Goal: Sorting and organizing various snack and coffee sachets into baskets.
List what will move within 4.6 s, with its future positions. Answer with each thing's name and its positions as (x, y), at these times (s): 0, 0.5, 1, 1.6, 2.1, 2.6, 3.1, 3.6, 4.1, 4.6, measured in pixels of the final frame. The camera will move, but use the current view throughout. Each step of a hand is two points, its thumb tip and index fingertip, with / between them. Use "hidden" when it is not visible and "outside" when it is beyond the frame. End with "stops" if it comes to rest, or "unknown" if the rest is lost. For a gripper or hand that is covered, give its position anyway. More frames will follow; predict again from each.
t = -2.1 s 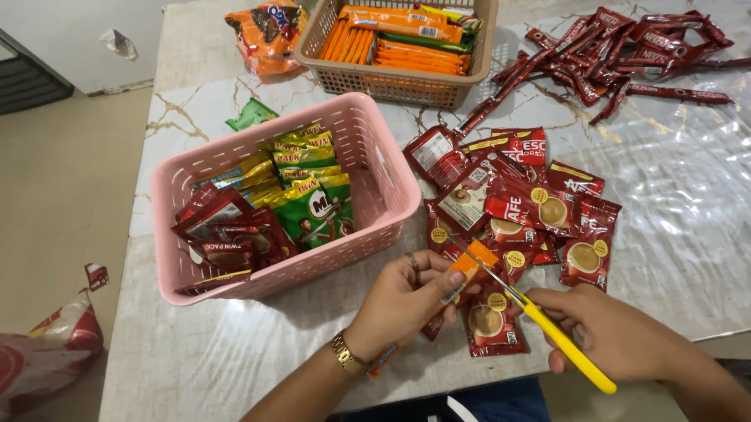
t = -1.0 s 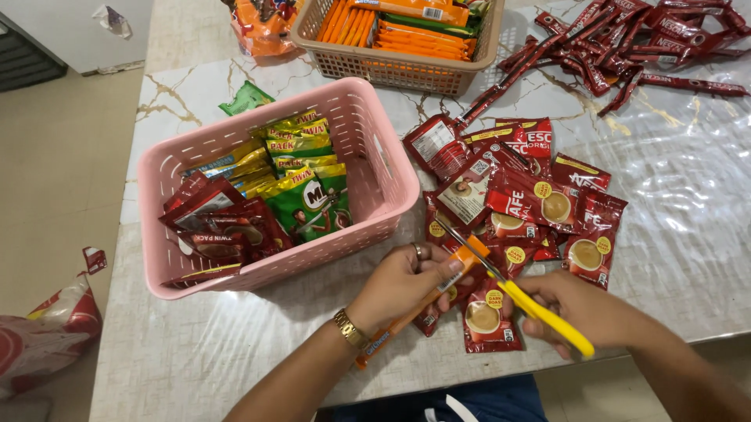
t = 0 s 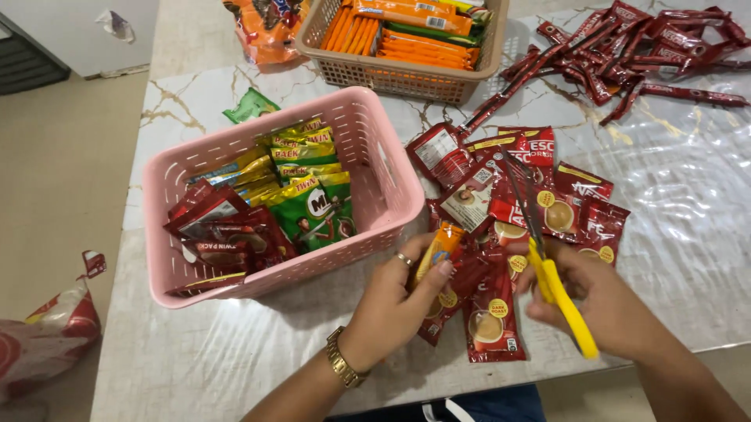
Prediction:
yellow-handled scissors: (540, 258) (672, 219) (661, 223) stops
orange cheese wafer stick pack: (432, 260) (423, 252) (475, 283) (470, 309) (470, 280) (464, 254) (601, 295) (743, 278) outside outside
left hand: (448, 268)/(447, 243) (426, 257)/(441, 246) (467, 294)/(487, 285) (484, 325)/(477, 290) (433, 280)/(432, 271) (414, 275)/(401, 259) (569, 326)/(545, 327) (636, 332)/(617, 312) (522, 330)/(530, 295) (433, 321)/(447, 302)
right hand: (527, 308)/(515, 250) (649, 250)/(669, 219) (531, 295)/(531, 264) (519, 288)/(506, 268) (514, 274)/(500, 261) (557, 258)/(529, 241) (674, 279)/(666, 244) (733, 288)/(730, 279) outside outside

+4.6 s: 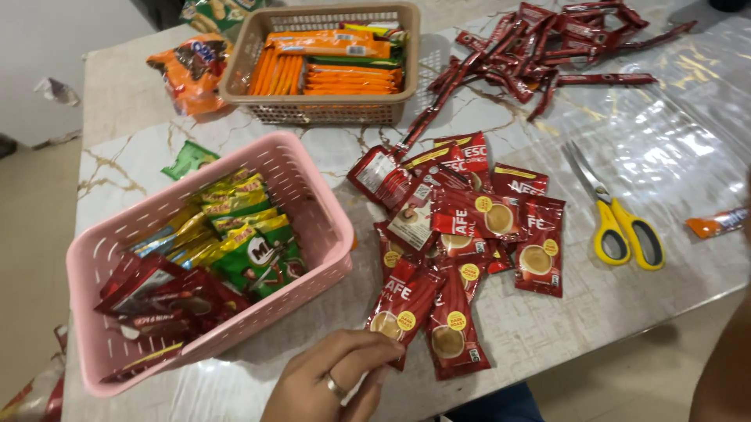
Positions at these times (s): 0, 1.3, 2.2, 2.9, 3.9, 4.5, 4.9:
red Nescafe sachet: (476, 215) (241, 248) (195, 299) hidden hidden hidden hidden
red Nescafe sachet with pale picture panel: (417, 215) hidden hidden (389, 241) (225, 305) (184, 298) (184, 298)
red Nescafe sachet with white label: (378, 175) (378, 175) (378, 175) (378, 175) (378, 175) (378, 175) (354, 153)
left hand: (382, 370)/(390, 349) (119, 364)/(145, 348) (159, 323)/(155, 288) (189, 306)/(224, 279) (147, 264)/(154, 248) (173, 291)/(189, 227) (182, 297)/(191, 231)
right hand: (711, 204)/(701, 186) (216, 275)/(180, 270) (256, 281)/(273, 234) (393, 246)/(360, 226) (245, 297)/(246, 285) (356, 149)/(365, 147) (347, 158)/(343, 137)

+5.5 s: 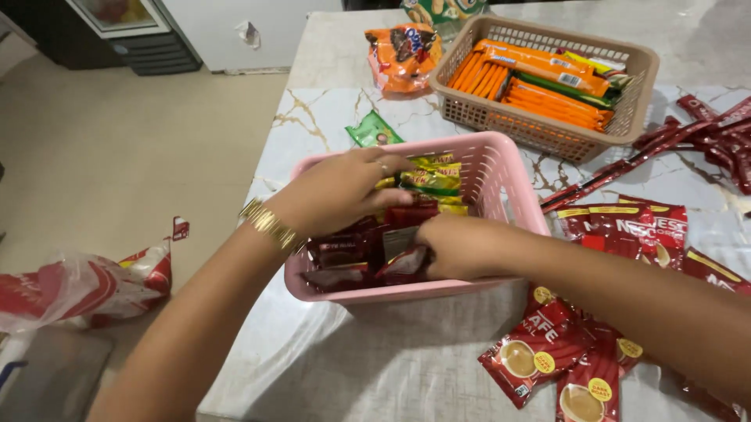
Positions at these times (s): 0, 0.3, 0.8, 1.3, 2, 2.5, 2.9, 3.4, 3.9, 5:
red Nescafe sachet with white label: (401, 250) (415, 237) (417, 244) hidden hidden hidden hidden hidden hidden hidden
red Nescafe sachet: (625, 273) (622, 271) (617, 269) (424, 237) (391, 241) (422, 244) hidden hidden hidden hidden
red Nescafe sachet: (622, 231) (622, 231) (622, 231) (622, 231) (622, 231) (622, 239) (622, 244) (649, 225) (386, 244) (414, 253)
left hand: (401, 217)/(411, 176) (409, 267)/(432, 202) (405, 251)/(429, 194) (399, 237)/(423, 190) (367, 264)/(399, 219) (395, 270)/(415, 236) (413, 267)/(446, 217) (404, 269)/(436, 217) (380, 254)/(411, 208) (397, 252)/(446, 208)
right hand: (431, 272)/(421, 257) (453, 266)/(426, 248) (620, 278)/(623, 230) (457, 243)/(430, 226) (366, 277)/(377, 287) (481, 245)/(460, 222) (624, 255)/(677, 238) (657, 244)/(692, 213) (413, 271)/(423, 250) (440, 200)/(446, 165)

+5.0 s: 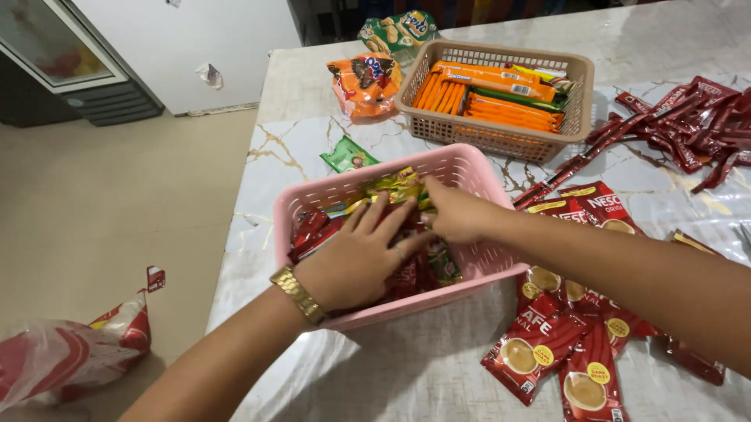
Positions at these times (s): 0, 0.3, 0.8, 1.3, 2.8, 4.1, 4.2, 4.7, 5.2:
red Nescafe sachet: (534, 346) (534, 346) (534, 346) (534, 346) (541, 315) (387, 279) (387, 279) (387, 279) hidden
red Nescafe sachet: hidden hidden hidden hidden hidden (549, 310) (550, 310) (555, 200) (381, 292)
left hand: (388, 277)/(429, 229) (395, 296)/(421, 214) (415, 292)/(448, 196) (422, 275)/(458, 199) (379, 271)/(394, 228) (384, 280)/(388, 231) (379, 277)/(387, 233) (369, 275)/(375, 237) (356, 267)/(372, 237)
right hand: (423, 221)/(424, 187) (427, 232)/(406, 189) (420, 238)/(402, 229) (639, 195)/(630, 142) (571, 323)/(546, 291) (580, 301)/(581, 245) (569, 318)/(570, 255) (582, 198)/(583, 185) (398, 281)/(374, 271)

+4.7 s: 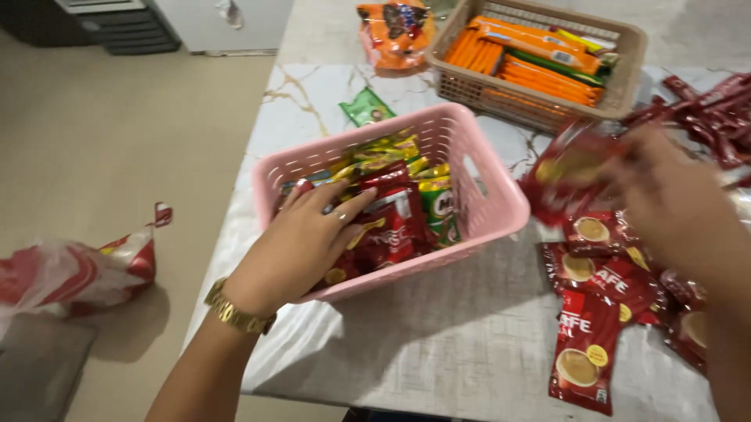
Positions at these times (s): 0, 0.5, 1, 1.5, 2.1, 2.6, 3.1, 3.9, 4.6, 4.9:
red Nescafe sachet: (571, 170) (370, 249) (375, 222) (376, 218) hidden hidden hidden hidden hidden hidden
red Nescafe sachet: (584, 352) (584, 352) (584, 352) (545, 270) (373, 234) (379, 231) hidden hidden hidden hidden
red Nescafe sachet: (622, 287) (622, 287) (622, 287) (622, 287) (622, 287) (606, 293) (360, 217) (376, 225) stops
red Nescafe sachet: (571, 265) (571, 265) (571, 265) (571, 265) (571, 265) (571, 265) (571, 265) (571, 265) (598, 264) (509, 224)
left hand: (359, 230)/(370, 191) (347, 220)/(367, 191) (362, 239)/(349, 222) (360, 228)/(374, 171) (372, 239)/(386, 168) (378, 225)/(379, 175) (346, 179)/(367, 179) (352, 236)/(383, 180) (347, 225)/(351, 173) (355, 223)/(352, 165)
right hand: (602, 172)/(605, 157) (389, 239)/(365, 226) (583, 284)/(572, 225) (588, 265)/(578, 248) (402, 251)/(376, 226) (607, 303)/(631, 251) (405, 232)/(366, 205) (602, 205)/(602, 170) (612, 271)/(597, 250) (550, 199)/(521, 183)

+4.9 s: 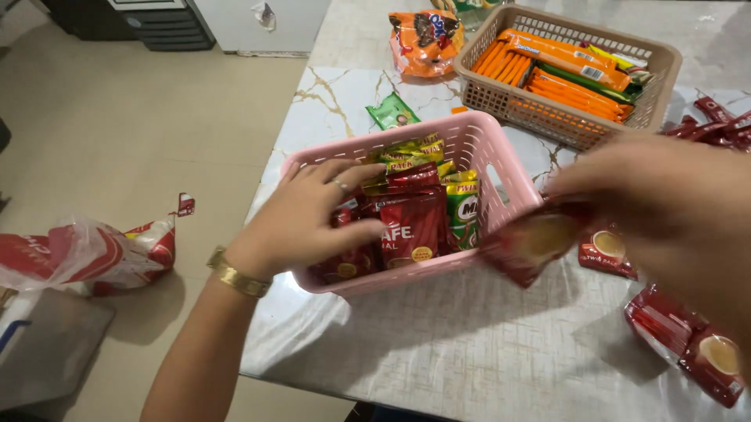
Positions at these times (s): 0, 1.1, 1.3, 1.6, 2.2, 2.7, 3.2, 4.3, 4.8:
red Nescafe sachet: (540, 238) (469, 216) (522, 187) (574, 193) (629, 264) (609, 255) (522, 115) (523, 139) (523, 139)
red Nescafe sachet: (608, 246) (608, 246) (608, 246) (608, 246) (608, 246) (608, 246) (608, 246) (608, 246) (629, 216)
left hand: (381, 227)/(381, 169) (367, 201)/(369, 169) (378, 203)/(379, 157) (494, 226)/(532, 207) (569, 237)/(589, 221) (561, 213)/(569, 195) (349, 167)/(355, 144) (412, 220)/(433, 206) (462, 280)/(475, 293)
right hand: (584, 215)/(555, 197) (468, 186)/(455, 177) (531, 142)/(516, 137) (563, 153)/(552, 149) (622, 236)/(580, 242) (628, 244)/(614, 233) (541, 116)/(544, 110) (593, 185)/(591, 170) (622, 233)/(656, 205)

